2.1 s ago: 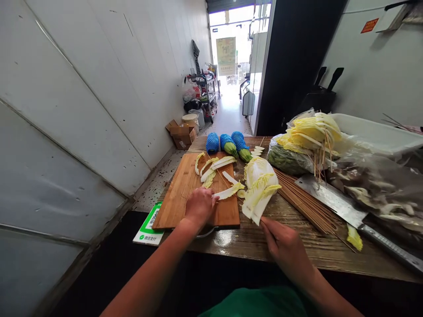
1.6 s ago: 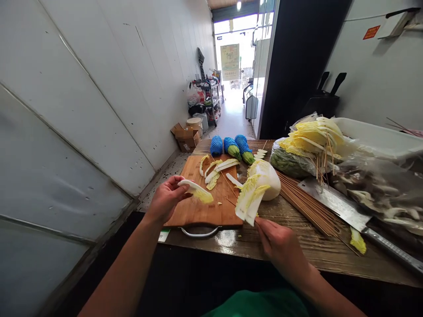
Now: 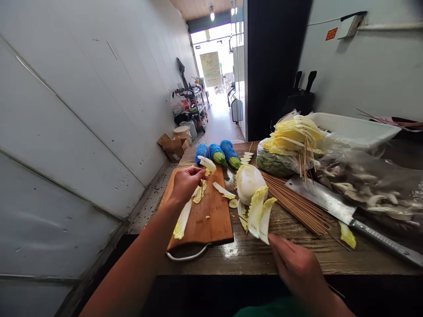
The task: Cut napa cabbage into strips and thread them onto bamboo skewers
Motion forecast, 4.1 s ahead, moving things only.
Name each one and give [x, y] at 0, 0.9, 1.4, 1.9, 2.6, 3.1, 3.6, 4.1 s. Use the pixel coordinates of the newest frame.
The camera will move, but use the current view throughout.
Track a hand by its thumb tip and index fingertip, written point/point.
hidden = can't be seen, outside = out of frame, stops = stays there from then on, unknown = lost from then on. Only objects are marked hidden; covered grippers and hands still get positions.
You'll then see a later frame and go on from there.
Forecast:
bamboo skewer with broad cabbage strips: [260, 217] [259, 194] [274, 204] [272, 204] [268, 213] [263, 215] [220, 226] [223, 221]
bamboo skewer with narrow cabbage strips: [207, 164] [195, 224] [193, 158] [207, 174] stops
short narrow cabbage strip: [224, 190] [224, 190] [224, 190] [224, 190] [227, 195] [217, 212] [204, 237] [172, 206]
left hand: [208, 171]/[207, 175] [171, 220]/[175, 208] [185, 169]/[185, 168] [215, 188]/[220, 187] [217, 194]/[222, 193] unknown
right hand: [276, 245]/[264, 238] [273, 224]/[266, 216] [287, 237]/[279, 226] [286, 234]/[278, 224] [287, 247]/[277, 237] [281, 249]/[271, 238] [235, 249]/[231, 245] [237, 246]/[233, 245]

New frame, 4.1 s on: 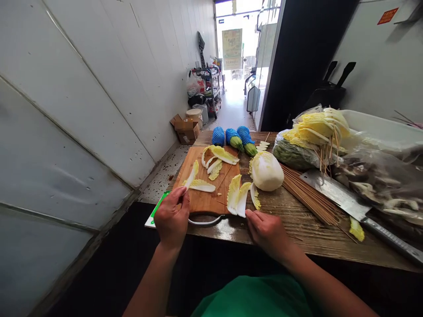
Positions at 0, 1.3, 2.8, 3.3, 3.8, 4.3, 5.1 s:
long cabbage strip with a yellow tip: [201, 186] [211, 184] [199, 179] stops
short narrow cabbage strip: [191, 176] hidden [207, 207] [214, 213] [205, 201] [211, 202] [205, 197]
left hand: [188, 196]/[184, 188] [206, 191]/[210, 187] [196, 198]/[193, 200] [202, 206]/[212, 197] [213, 208]/[211, 208] [215, 220]/[211, 206] [210, 210]/[211, 210]
right hand: [250, 219]/[245, 217] [251, 217]/[246, 215] [250, 218]/[245, 213] [255, 221]/[253, 224] [250, 221]/[244, 216] [247, 223]/[244, 226] [248, 224]/[245, 225]

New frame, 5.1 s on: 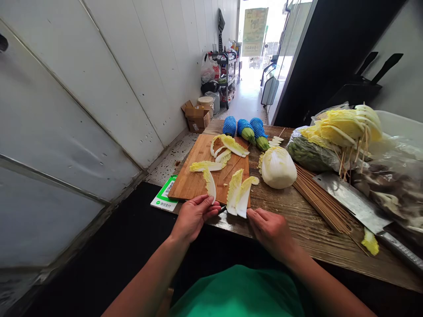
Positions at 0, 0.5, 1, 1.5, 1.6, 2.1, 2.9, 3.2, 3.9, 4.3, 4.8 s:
bamboo skewer with broad cabbage strips: [239, 195] [240, 195] [240, 194] [240, 194] [240, 194] [241, 193] [241, 193] [240, 192] [241, 192] [243, 190] [245, 187]
short narrow cabbage strip: [210, 185] [215, 185] [213, 184] [215, 184] [216, 184] [219, 184] [219, 184] [220, 181] [222, 181] [233, 184] [237, 181]
left hand: [214, 198]/[215, 198] [215, 201]/[216, 198] [216, 199]/[216, 202] [217, 201]/[217, 202] [216, 200]/[217, 202] [221, 201]/[218, 204] [222, 202]/[223, 199] [221, 196]/[220, 200] [224, 196]/[225, 204] [230, 194]/[231, 210] [227, 195]/[230, 203]
right hand: [252, 217]/[248, 218] [251, 217]/[248, 217] [251, 218]/[247, 217] [252, 218]/[247, 216] [252, 219]/[247, 215] [252, 218]/[247, 213] [252, 218]/[247, 213] [251, 217]/[245, 211] [252, 217]/[245, 210] [252, 216]/[245, 207] [258, 213]/[250, 207]

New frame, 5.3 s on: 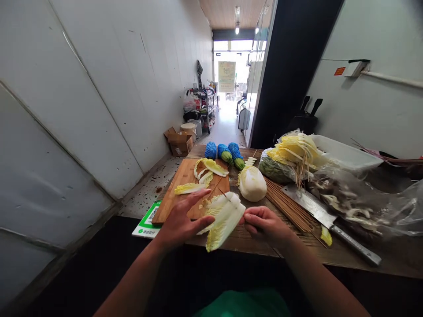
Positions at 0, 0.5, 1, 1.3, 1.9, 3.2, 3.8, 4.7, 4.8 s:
bamboo skewer with broad cabbage strips: [225, 221] [216, 239] [230, 224] [253, 195] [228, 208] [226, 212] [229, 209] stops
short narrow cabbage strip: [213, 211] [204, 240] [218, 216] [245, 197] [219, 206] [218, 209] [222, 207] stops
small frilly cabbage strip: [206, 179] [206, 179] [206, 179] [207, 177] [198, 175] [207, 205] [204, 200] [209, 196] [209, 196]
left hand: [213, 217]/[208, 191] [217, 214]/[218, 225] [204, 188]/[207, 189] [205, 180]/[200, 181] [198, 182]/[196, 187] [207, 215]/[207, 216] [203, 210]/[203, 211] [201, 167]/[198, 169] [198, 165]/[196, 167]
right hand: [245, 216]/[240, 225] [235, 227]/[236, 239] [248, 220]/[248, 232] [262, 210]/[261, 214] [237, 222]/[234, 230] [237, 230]/[231, 232] [239, 227]/[234, 230] [239, 224]/[233, 228] [239, 224]/[234, 228]

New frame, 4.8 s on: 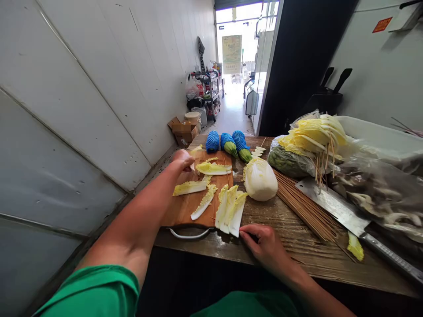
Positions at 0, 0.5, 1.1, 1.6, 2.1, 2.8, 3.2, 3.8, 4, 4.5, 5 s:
bamboo skewer with broad cabbage strips: [231, 211] [228, 210] [222, 217] [221, 217] [221, 217] [221, 218] [219, 218] stops
short narrow cabbage strip: [221, 207] [218, 206] [212, 214] stops
wide curved cabbage strip: [196, 152] [188, 201] [196, 205] [195, 206] [197, 207] [200, 207] [201, 206] [200, 206] [200, 207] [199, 204] [203, 206]
left hand: [196, 159]/[194, 161] [195, 224]/[194, 216] [196, 225]/[196, 223] [197, 225]/[197, 224] [198, 226]/[197, 225] [199, 228]/[201, 227] [194, 224]/[197, 216] [193, 227]/[195, 217] [192, 227]/[193, 222] [196, 227]/[196, 226] [196, 225]/[199, 224]
right hand: [242, 233]/[235, 236] [242, 237]/[236, 238] [236, 241]/[230, 243] [236, 242]/[230, 243] [236, 241]/[231, 244] [234, 240]/[231, 244] [232, 240]/[227, 244] [230, 240]/[225, 242] [229, 240]/[225, 244] [229, 239]/[227, 243] [232, 239]/[231, 241]

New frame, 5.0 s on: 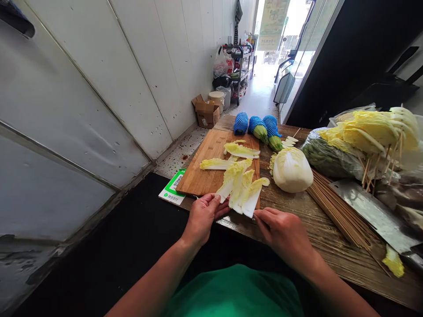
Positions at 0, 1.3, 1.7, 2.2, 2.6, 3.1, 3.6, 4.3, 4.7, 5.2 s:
bamboo skewer with broad cabbage strips: [245, 193] [240, 187] [241, 188] [236, 178] [258, 157] [235, 183] [241, 184] [250, 186] [243, 204] [247, 213]
short narrow cabbage strip: [236, 190] [233, 185] [233, 185] [229, 173] [252, 148] [237, 174] [241, 175] [246, 175] hidden hidden
wide curved cabbage strip: [230, 180] [228, 179] [228, 179] [224, 169] [248, 139] [240, 164] [244, 165] [246, 163] [229, 197] [231, 215]
left hand: [223, 196]/[226, 196] [221, 192]/[229, 194] [227, 194]/[231, 196] [224, 184]/[222, 181] [219, 191]/[221, 188] [256, 196]/[258, 193] [263, 199]/[266, 198] [210, 216]/[209, 208] [233, 221]/[253, 196] [236, 208]/[232, 208]
right hand: [257, 217]/[254, 218] [253, 212]/[248, 214] [252, 212]/[247, 216] [254, 212]/[245, 210] [296, 198]/[282, 195] [254, 226]/[244, 229] [258, 228]/[249, 224] [276, 224]/[265, 228] [277, 225]/[265, 228] [285, 225]/[274, 228]

